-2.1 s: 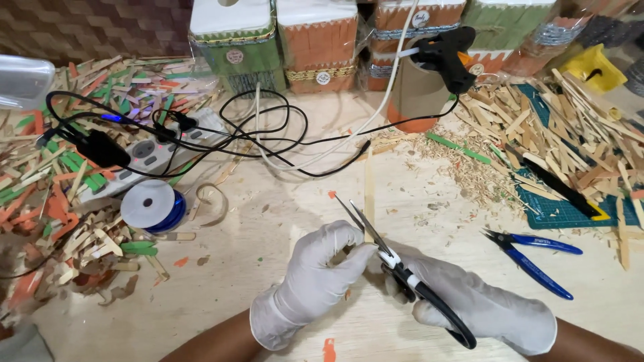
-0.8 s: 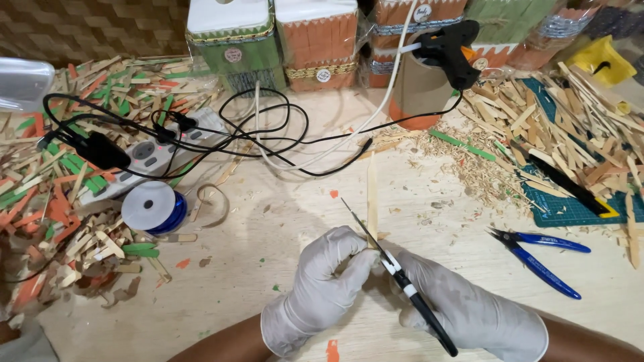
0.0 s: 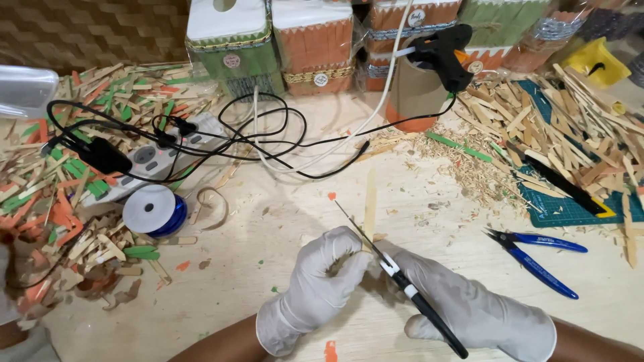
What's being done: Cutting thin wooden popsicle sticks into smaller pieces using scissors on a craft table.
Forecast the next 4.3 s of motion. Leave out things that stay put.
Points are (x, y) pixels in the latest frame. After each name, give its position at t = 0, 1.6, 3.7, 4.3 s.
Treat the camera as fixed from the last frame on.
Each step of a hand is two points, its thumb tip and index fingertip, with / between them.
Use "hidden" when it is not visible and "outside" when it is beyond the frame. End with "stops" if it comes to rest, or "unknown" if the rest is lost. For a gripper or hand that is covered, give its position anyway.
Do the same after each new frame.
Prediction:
thin wooden popsicle stick: (369, 217) (365, 221) (367, 217) (336, 192)
left hand: (370, 252)/(374, 268) (366, 250)/(369, 271) (372, 255)/(365, 276) (346, 234)/(337, 253)
right hand: (413, 329)/(369, 243) (407, 330)/(366, 247) outside/(358, 346) (397, 331)/(364, 249)

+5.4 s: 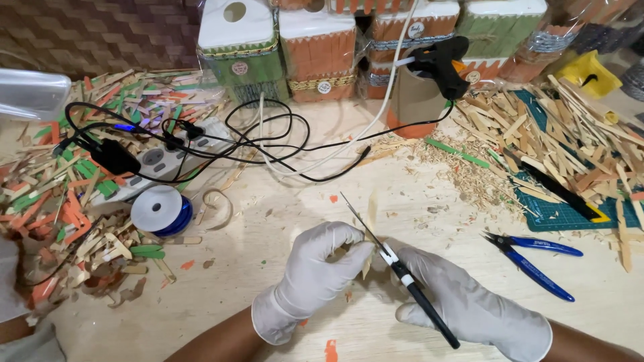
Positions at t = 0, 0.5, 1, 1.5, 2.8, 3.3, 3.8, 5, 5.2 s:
black-handled scissors: (396, 265) (396, 268) (396, 268) (394, 265) (398, 270) (396, 266) (408, 260) (396, 268) (395, 266)
thin wooden popsicle stick: (369, 233) (370, 236) (370, 236) (364, 227) (373, 245) (366, 241) (375, 249) (366, 270) (363, 267)
left hand: (369, 244)/(357, 255) (372, 247)/(361, 261) (371, 246)/(359, 273) (361, 238)/(354, 255) (375, 251)/(370, 273) (361, 243)/(358, 257) (373, 260)/(361, 279) (376, 246)/(374, 267) (372, 242)/(361, 262)
right hand: (399, 314)/(372, 256) (402, 316)/(363, 253) (400, 304)/(369, 273) (394, 308)/(365, 250) (398, 307)/(369, 280) (398, 310)/(371, 270) (410, 300)/(403, 286) (392, 298)/(367, 261) (392, 306)/(370, 267)

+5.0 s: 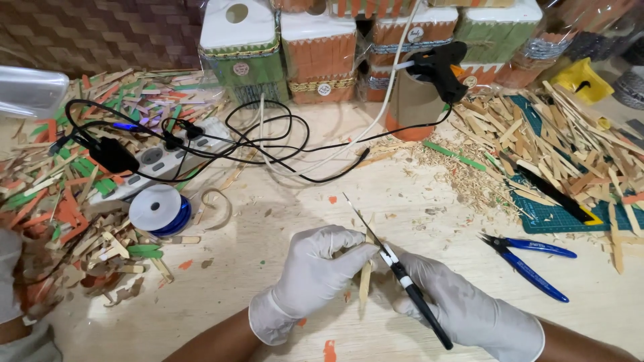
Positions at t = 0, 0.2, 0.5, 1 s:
left hand: (376, 246)/(374, 267) (372, 242)/(362, 262) (369, 242)/(347, 263) (370, 245)/(356, 262)
right hand: (393, 296)/(367, 261) (393, 305)/(370, 267) (389, 310)/(373, 256) (392, 313)/(373, 247)

